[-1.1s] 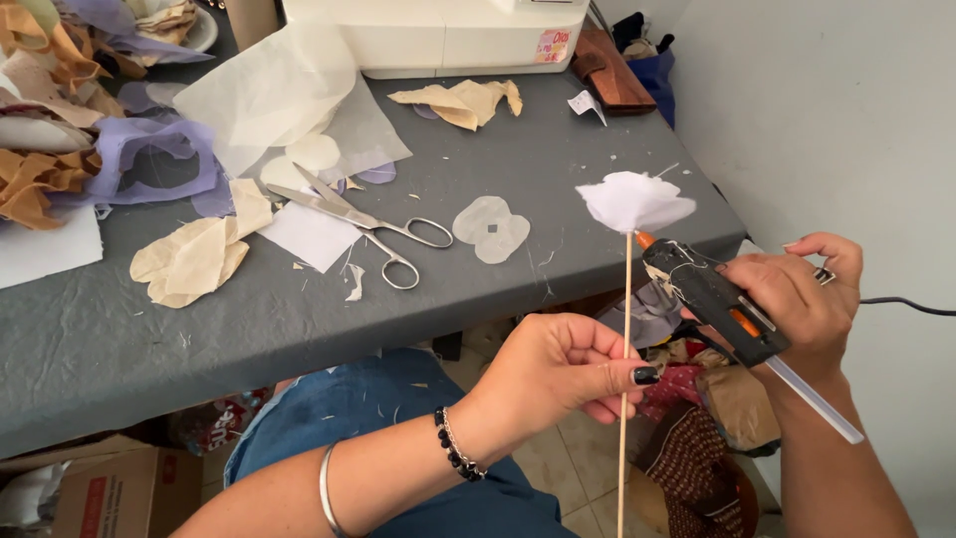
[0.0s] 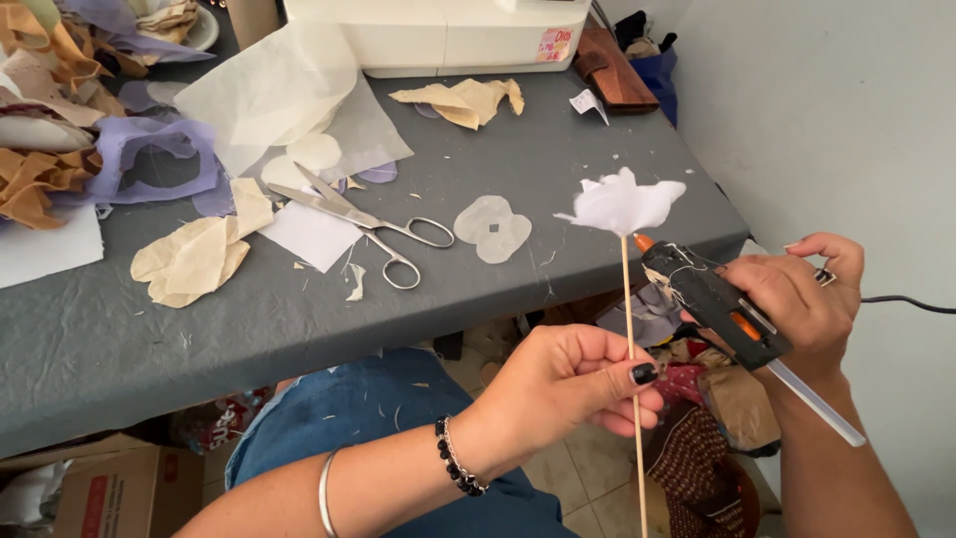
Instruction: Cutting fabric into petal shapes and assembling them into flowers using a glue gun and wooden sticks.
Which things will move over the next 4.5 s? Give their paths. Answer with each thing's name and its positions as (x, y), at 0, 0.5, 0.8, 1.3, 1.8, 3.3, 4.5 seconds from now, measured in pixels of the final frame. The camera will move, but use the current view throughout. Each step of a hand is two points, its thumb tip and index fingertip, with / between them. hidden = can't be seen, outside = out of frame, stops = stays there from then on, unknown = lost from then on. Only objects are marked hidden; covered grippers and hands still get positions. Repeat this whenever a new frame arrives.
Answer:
white fabric flower on a wooden stick: (624, 212) (615, 216) (621, 213) (412, 196) (113, 104) (121, 455) (168, 356)
black hot glue gun: (714, 303) (708, 305) (699, 305) (615, 189) stops
sheer four-petal fabric cutout: (493, 229) (493, 229) (493, 229) (493, 229) (486, 234) (267, 514) (230, 492)
left hand: (647, 369)/(655, 380) (648, 374)/(663, 384) (648, 374)/(671, 384) (416, 374)/(437, 345) (302, 319)/(329, 298) (201, 508)/(225, 450) (275, 444)/(292, 425)
right hand: (683, 313)/(731, 282) (673, 309)/(725, 282) (664, 304)/(711, 283) (656, 219)/(642, 161) (500, 216)/(508, 216) (351, 405)/(327, 385) (306, 480)/(329, 510)

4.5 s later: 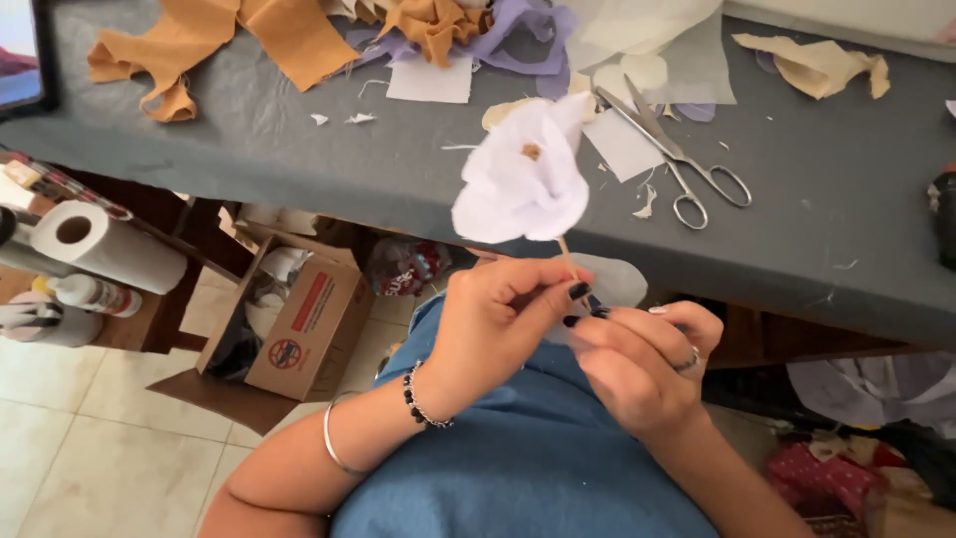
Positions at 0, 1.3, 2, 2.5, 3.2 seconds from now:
white fabric flower on a wooden stick: (527, 182) (550, 216) (495, 159) (643, 198) (647, 216)
sheer four-petal fabric cutout: (605, 290) (597, 286) (555, 308) (588, 308) (571, 296)
left hand: (568, 288)/(586, 281) (561, 292)/(555, 310) (556, 281)/(563, 277) (548, 270)/(562, 191) (554, 211)/(572, 196)
right hand: (579, 328)/(594, 359) (581, 320)/(620, 365) (583, 336)/(586, 323) (572, 328)/(558, 325) (573, 325)/(557, 320)

